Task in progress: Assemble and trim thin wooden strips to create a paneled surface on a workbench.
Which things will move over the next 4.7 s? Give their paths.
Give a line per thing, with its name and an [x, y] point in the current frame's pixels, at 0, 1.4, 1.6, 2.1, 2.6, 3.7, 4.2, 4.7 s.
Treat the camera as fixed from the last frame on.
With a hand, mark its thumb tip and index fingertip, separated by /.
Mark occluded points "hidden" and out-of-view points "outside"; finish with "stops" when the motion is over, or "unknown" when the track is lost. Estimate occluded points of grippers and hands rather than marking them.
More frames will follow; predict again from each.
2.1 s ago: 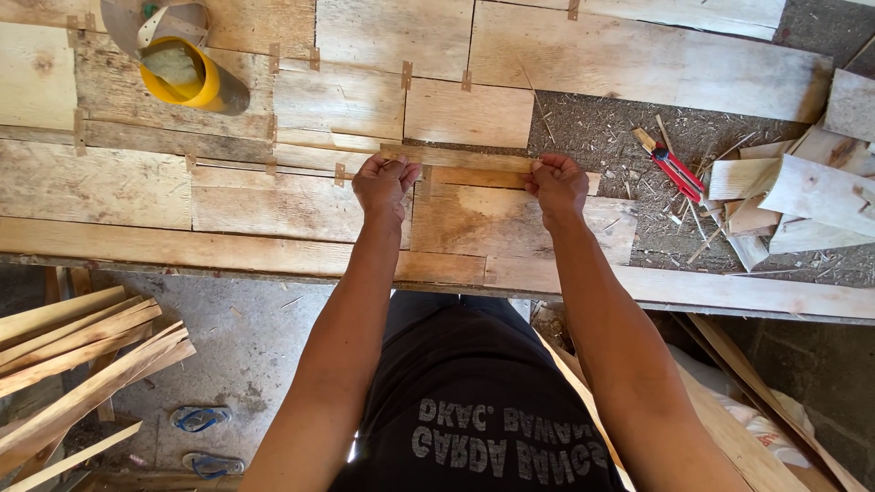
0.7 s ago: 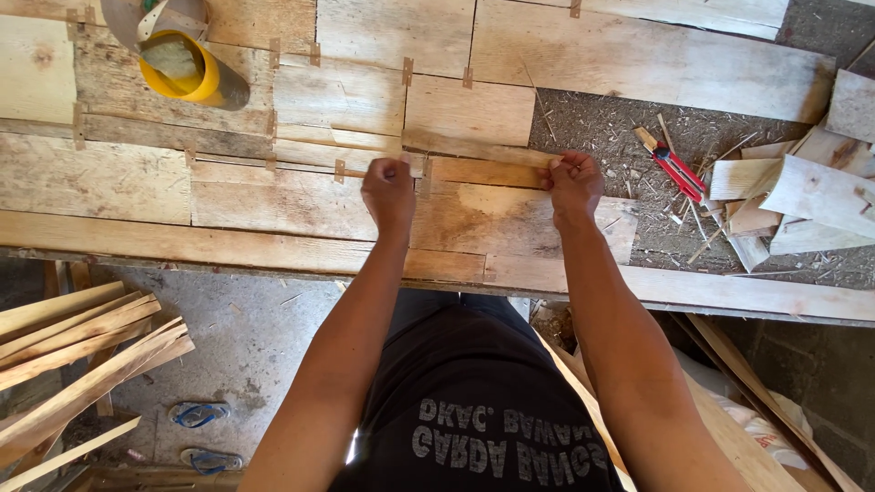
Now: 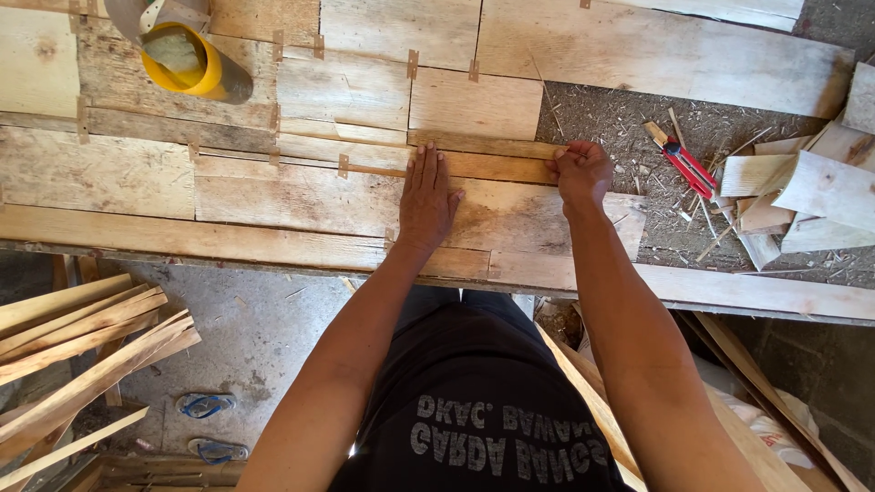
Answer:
red utility knife: [685, 164] [685, 164] [685, 164] [685, 164] [708, 179] [666, 156] [545, 177] [540, 177]
left hand: [462, 190]/[439, 152] [464, 194]/[439, 153] [465, 195]/[441, 153] [524, 203]/[528, 163] [524, 199]/[527, 158] [525, 194]/[533, 157] [528, 195]/[532, 156] [521, 195]/[531, 154]
right hand: [560, 149]/[566, 145] [538, 163]/[538, 153] [532, 169]/[529, 155] [536, 196]/[533, 157] [654, 174]/[669, 147] [661, 171]/[664, 172] [527, 196]/[557, 165] [523, 196]/[552, 164]

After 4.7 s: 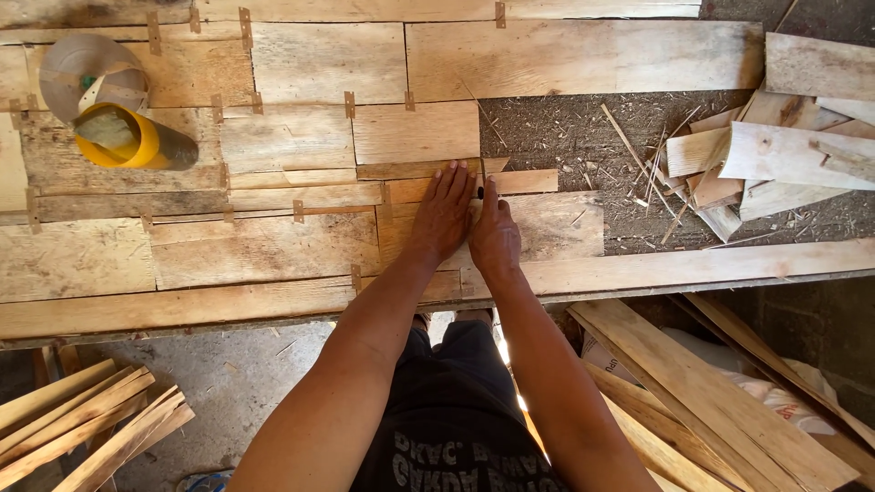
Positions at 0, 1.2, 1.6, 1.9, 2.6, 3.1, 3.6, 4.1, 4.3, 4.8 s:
right hand: [474, 211]/[495, 176] [485, 231]/[492, 189] [493, 218]/[502, 181] [489, 212]/[497, 175] [485, 214]/[494, 177] [488, 213]/[489, 179] [489, 219]/[497, 184] stops

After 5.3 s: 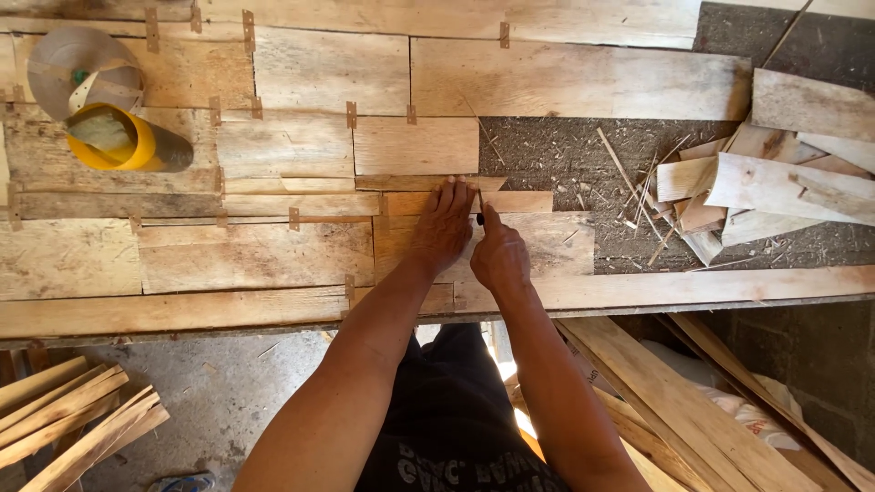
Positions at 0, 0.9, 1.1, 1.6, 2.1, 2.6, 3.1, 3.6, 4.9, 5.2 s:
red utility knife: [481, 216] [502, 216] [525, 184] [511, 159] [591, 179] [587, 201] stops
left hand: [468, 223]/[472, 183] [469, 225]/[467, 187] [468, 225]/[466, 187] [465, 224]/[463, 187] [468, 224]/[459, 188] [409, 222]/[371, 191] [409, 223]/[374, 192] [409, 222]/[375, 191] [423, 210]/[396, 174] [423, 210]/[396, 174]
right hand: [486, 241]/[491, 205] [499, 235]/[513, 202] [507, 192]/[513, 191] [492, 175]/[495, 177] [579, 189]/[609, 166] [567, 203]/[593, 177] [468, 215]/[459, 192] [482, 201]/[473, 170] [468, 166]/[478, 175] [468, 168]/[478, 176]

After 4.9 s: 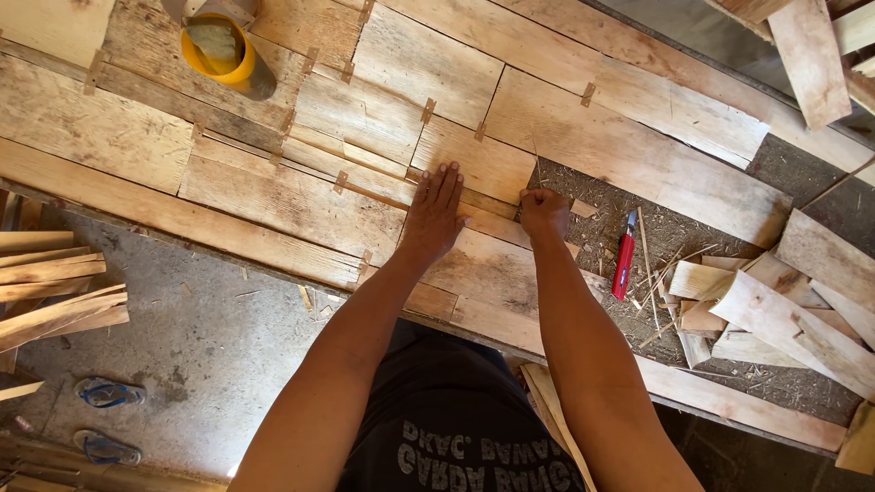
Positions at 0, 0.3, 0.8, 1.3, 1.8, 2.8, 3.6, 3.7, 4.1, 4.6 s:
red utility knife: [623, 261] [623, 261] [623, 261] [623, 261] [625, 250] [645, 241] [512, 258] [497, 261] [357, 221] [176, 162]
piece of brown paper tape: hidden hidden hidden hidden hidden hidden [159, 32] [154, 30] [171, 75] [198, 158]
left hand: [471, 214]/[459, 173] [471, 215]/[459, 173] [472, 213]/[460, 172] [472, 213]/[461, 172] [470, 215]/[457, 173] [309, 269]/[267, 259] [180, 55]/[174, 44] [175, 48]/[170, 51] [174, 86]/[174, 80] [196, 156]/[198, 128]
right hand: [522, 191]/[526, 202] [522, 192]/[527, 203] [497, 208]/[515, 175] [488, 212]/[511, 178] [623, 263]/[660, 251] [638, 248]/[652, 249] [521, 265]/[525, 261] [508, 268]/[512, 263] [371, 238]/[374, 218] [207, 167]/[206, 153]

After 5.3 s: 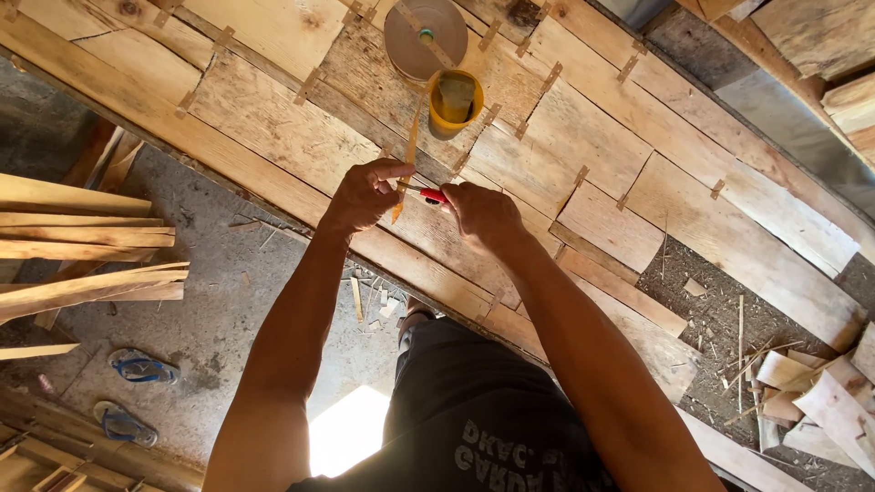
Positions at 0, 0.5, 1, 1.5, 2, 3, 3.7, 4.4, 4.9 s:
red utility knife: [433, 195] [488, 228] [694, 355] [763, 376] [740, 393] stops
piece of brown paper tape: [401, 200] [379, 206] [443, 254] [506, 258] [580, 269] [532, 260] [468, 177] [442, 172] [450, 137]
left hand: [401, 196]/[412, 170] [389, 195]/[371, 148] [441, 246]/[440, 237] [510, 248]/[507, 245] [587, 268]/[584, 263] [511, 231]/[492, 211] [383, 174]/[392, 176] [443, 173]/[439, 169] [428, 120]/[424, 123]
right hand: [443, 200]/[444, 197] [490, 245]/[497, 233] [679, 363]/[691, 365] [743, 382]/[775, 392] [666, 298]/[667, 292] [550, 276]/[542, 278] [485, 199]/[486, 202] [455, 180]/[453, 179] [464, 146]/[464, 148]

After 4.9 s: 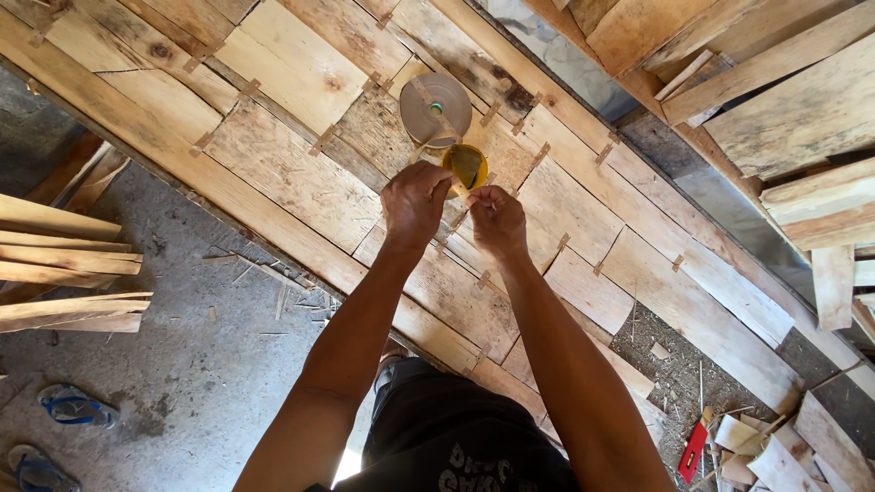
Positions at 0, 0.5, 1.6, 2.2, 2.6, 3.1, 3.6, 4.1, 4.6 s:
piece of brown paper tape: [462, 190] [460, 153] [466, 143] [453, 144] [447, 136] [401, 113] [474, 290] [542, 370] [551, 338]
left hand: [450, 174]/[446, 177] [465, 159]/[426, 143] [427, 135]/[415, 146] [448, 137]/[436, 123] [440, 135]/[431, 126] [394, 102]/[371, 88] [477, 298]/[473, 246] [537, 370]/[545, 329] [543, 346]/[539, 350]
right hand: [470, 199]/[469, 201] [470, 162]/[473, 162] [483, 153]/[498, 145] [463, 177]/[483, 136] [430, 196]/[455, 131] [446, 199]/[464, 138] [490, 294]/[486, 280] [551, 372]/[549, 369] [570, 346]/[569, 343]

